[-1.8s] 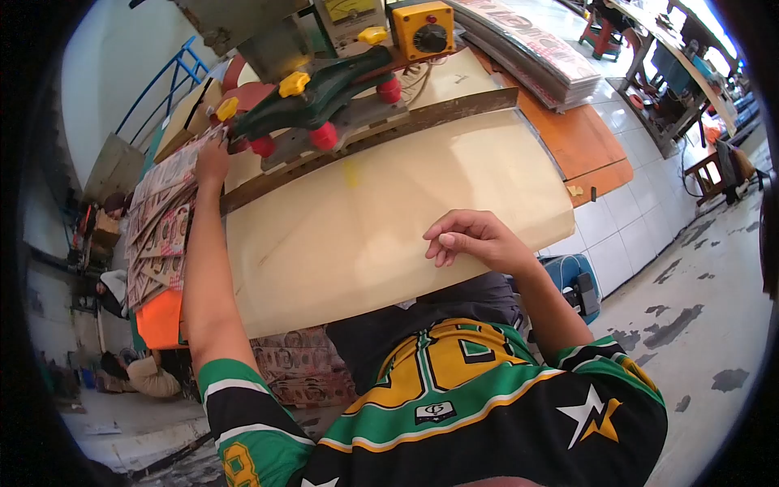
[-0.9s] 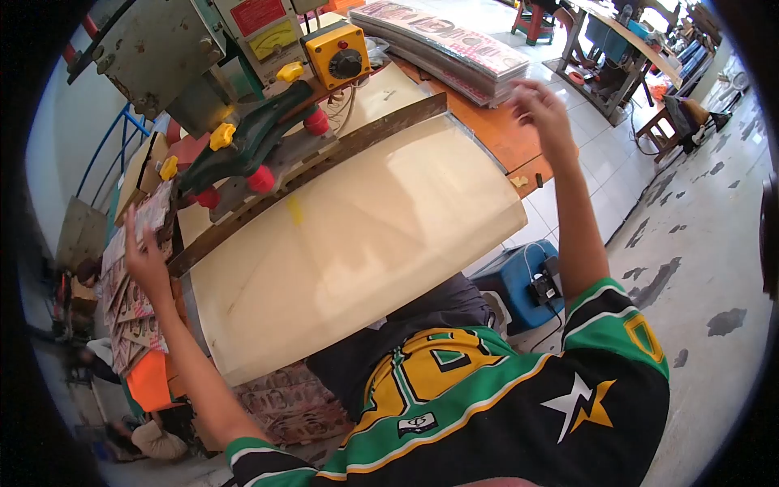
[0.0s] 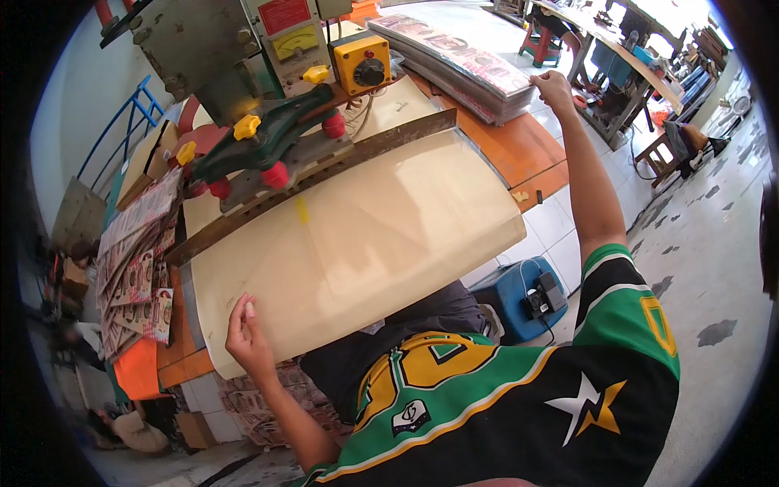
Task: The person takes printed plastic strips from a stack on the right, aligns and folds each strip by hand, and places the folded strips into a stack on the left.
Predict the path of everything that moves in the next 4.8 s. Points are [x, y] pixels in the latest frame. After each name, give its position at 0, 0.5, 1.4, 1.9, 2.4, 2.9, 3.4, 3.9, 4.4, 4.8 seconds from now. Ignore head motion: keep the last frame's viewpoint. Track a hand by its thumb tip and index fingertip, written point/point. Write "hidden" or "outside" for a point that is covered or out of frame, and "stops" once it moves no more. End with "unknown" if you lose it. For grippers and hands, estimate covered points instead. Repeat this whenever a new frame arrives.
printed pink plastic strip: [458, 51] [458, 51] [469, 30] [554, 74] [391, 284] [309, 285] [313, 285] [339, 266] [335, 265] [331, 246]
left hand: [247, 307]/[246, 296] [248, 307]/[247, 296] [249, 306]/[248, 296] [250, 305]/[250, 295] [179, 373]/[213, 345] [174, 365]/[169, 344] [175, 350]/[178, 331] [186, 318]/[194, 320] [186, 312]/[195, 317] [170, 314]/[177, 310]
right hand: [530, 76]/[539, 84] [525, 73]/[541, 87] [563, 50]/[576, 46] [649, 150]/[645, 136] [528, 146]/[511, 137] [443, 159]/[424, 163] [443, 153]/[425, 162] [460, 144]/[448, 157] [454, 142]/[443, 155] [468, 133]/[455, 143]

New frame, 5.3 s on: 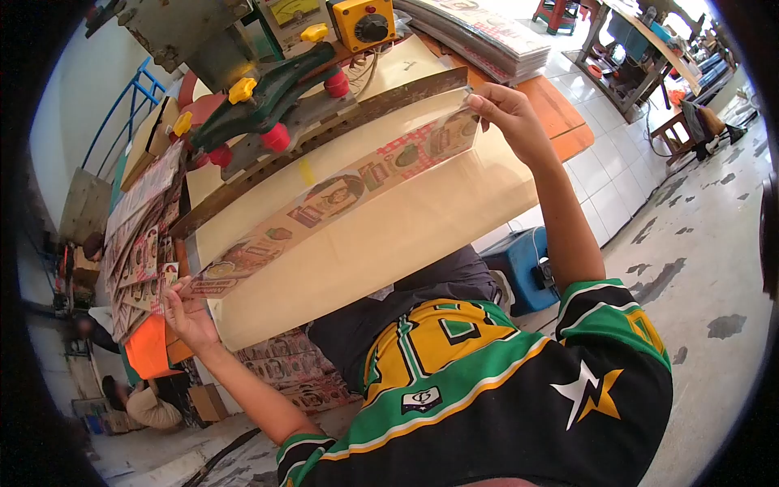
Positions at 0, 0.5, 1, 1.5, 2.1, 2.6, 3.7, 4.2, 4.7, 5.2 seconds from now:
printed pink plastic strip: [332, 200] [328, 194] [340, 191] [333, 173] [332, 170] stops
left hand: [170, 293]/[176, 288] [202, 286]/[200, 279] [213, 265]/[207, 250] [211, 241]/[212, 234] [208, 244]/[210, 232] [209, 240]/[210, 234] [212, 250]/[212, 241] [217, 262]/[215, 252] stops
right hand: [471, 98]/[464, 108] [466, 127]/[460, 128] [452, 131]/[452, 116] [441, 114]/[443, 110] [440, 114]/[441, 109] [440, 113]/[442, 109] [449, 115]/[447, 108] [455, 124]/[449, 117] stops

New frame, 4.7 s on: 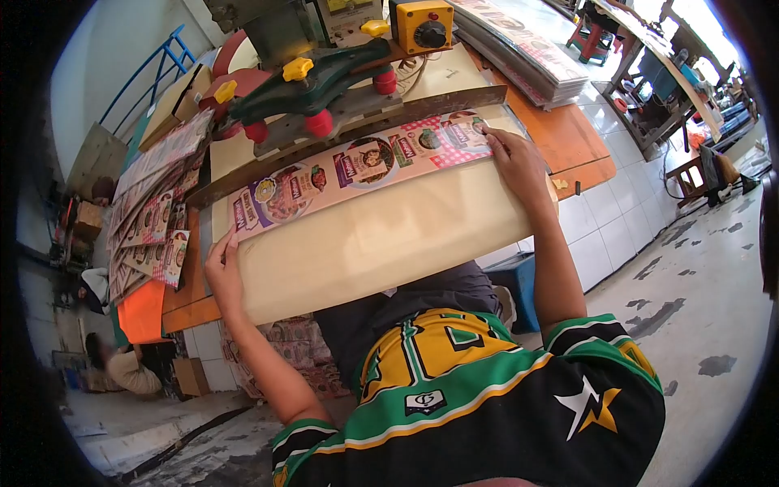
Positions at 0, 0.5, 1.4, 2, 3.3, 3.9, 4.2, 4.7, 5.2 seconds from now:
left hand: [232, 240]/[231, 226] [232, 239]/[230, 226] [232, 238]/[231, 228] [231, 239]/[230, 226] [233, 237]/[231, 226] [233, 225]/[230, 214] [233, 214]/[233, 202] stops
right hand: [492, 137]/[489, 130] [492, 137]/[490, 130] [492, 138]/[490, 133] [492, 138]/[490, 130] [492, 137]/[490, 133] [487, 131]/[483, 123] [476, 124]/[473, 116] stops

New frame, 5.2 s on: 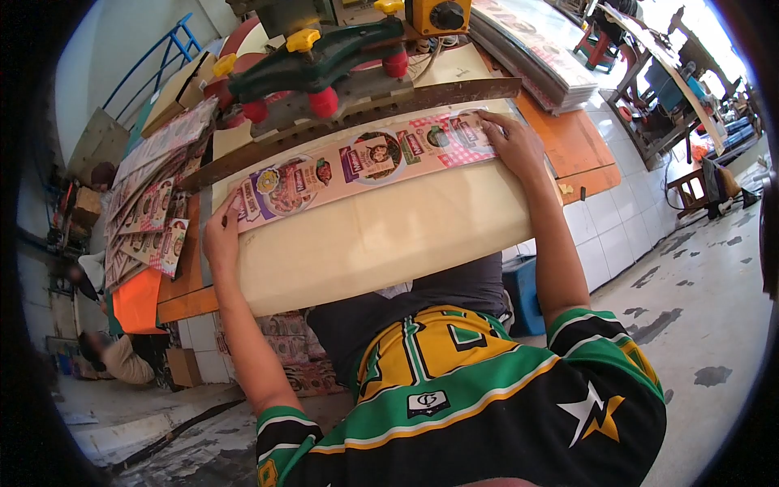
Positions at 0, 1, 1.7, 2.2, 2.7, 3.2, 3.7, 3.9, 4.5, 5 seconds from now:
printed pink plastic strip: [370, 158] [376, 163] [378, 163] [376, 165] [377, 165] [378, 165] [378, 162] [378, 163] [373, 161] [378, 278]
left hand: [236, 202]/[231, 192] [236, 207]/[223, 191] [206, 209]/[177, 193] [200, 213]/[180, 197] [198, 212]/[179, 196] [197, 211]/[180, 195] [203, 208]/[190, 192] [204, 209]/[191, 193] [186, 215]/[173, 204] [389, 243]/[370, 204]
right hand: [485, 124]/[484, 115] [517, 113]/[504, 108] [540, 127]/[516, 113] [535, 128]/[515, 122] [534, 128]/[516, 122] [535, 130]/[516, 125] [536, 131]/[517, 110] [535, 128]/[515, 106] [532, 114]/[514, 107] [469, 185]/[442, 188]

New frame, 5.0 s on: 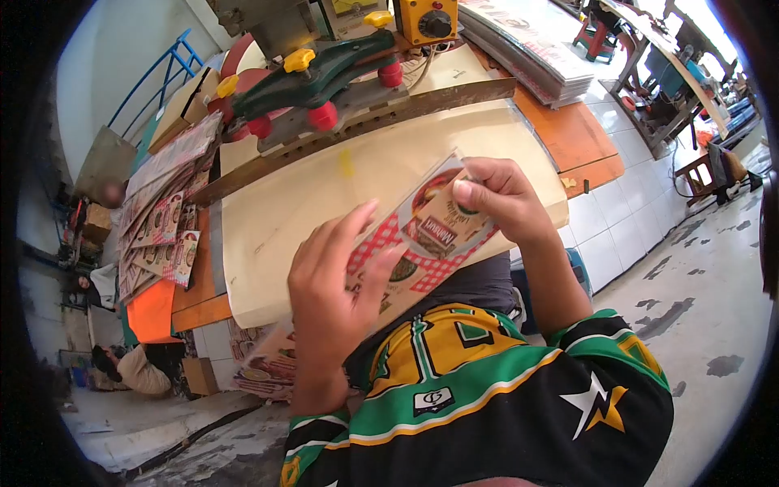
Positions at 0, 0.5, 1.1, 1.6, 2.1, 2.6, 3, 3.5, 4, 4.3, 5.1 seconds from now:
printed pink plastic strip: [380, 280] [384, 284] [376, 289] [442, 258] [610, 175] [537, 172] [312, 226] [138, 202] [155, 174] [165, 162] [173, 151]
left hand: [387, 246]/[367, 210] [406, 199]/[401, 198] [296, 237]/[315, 236] [158, 339]/[160, 333] [150, 371]/[152, 365] [246, 358]/[237, 334] [329, 333]/[318, 285] [145, 228]/[142, 219] [180, 156]/[166, 148] [195, 152]/[192, 148] [202, 222]/[196, 204]
right hand: [463, 185]/[439, 190] [415, 234]/[408, 234] [389, 268]/[388, 255] [602, 133]/[582, 130] [676, 143]/[664, 132] [638, 147]/[625, 137] [488, 168]/[467, 159] [439, 202]/[429, 203] [438, 205]/[428, 205] [442, 206]/[432, 208] [604, 74]/[604, 74]

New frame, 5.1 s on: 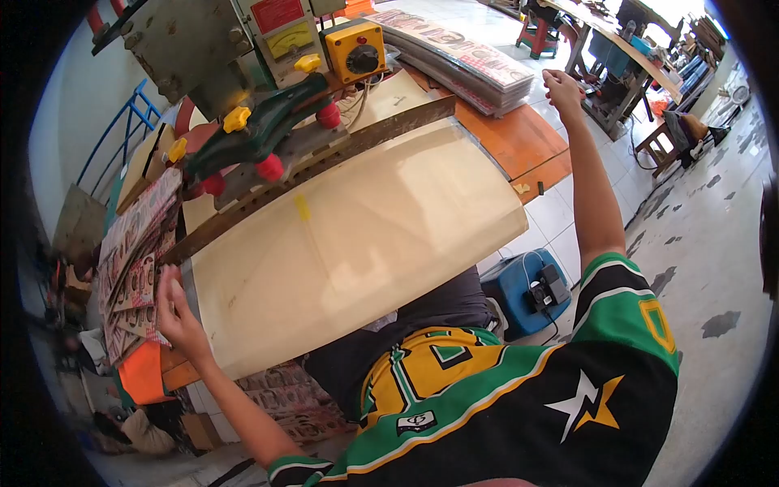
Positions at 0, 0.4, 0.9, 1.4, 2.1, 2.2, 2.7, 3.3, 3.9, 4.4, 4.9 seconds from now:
printed pink plastic strip: [458, 41] [458, 41] [457, 37] [445, 24] [554, 72] [524, 99] [362, 235] [326, 259] [359, 274] [371, 269] [355, 250]
left hand: [174, 284]/[166, 267] [228, 320]/[224, 305] [233, 319]/[228, 305] [231, 317]/[230, 304] [233, 319]/[234, 305] [229, 323]/[232, 307] [198, 348]/[205, 332] [199, 354]/[204, 344] [192, 339]/[196, 322] [189, 326]/[200, 324] [182, 321]/[188, 321]
right hand: [543, 72]/[543, 72] [529, 67]/[534, 72] [529, 45]/[525, 53] [523, 38]/[521, 37] [623, 157]/[616, 140] [614, 155]/[606, 137] [500, 140]/[481, 138] [458, 154]/[442, 153] [477, 158]/[465, 156] [491, 162]/[478, 160] [486, 153]/[481, 156]

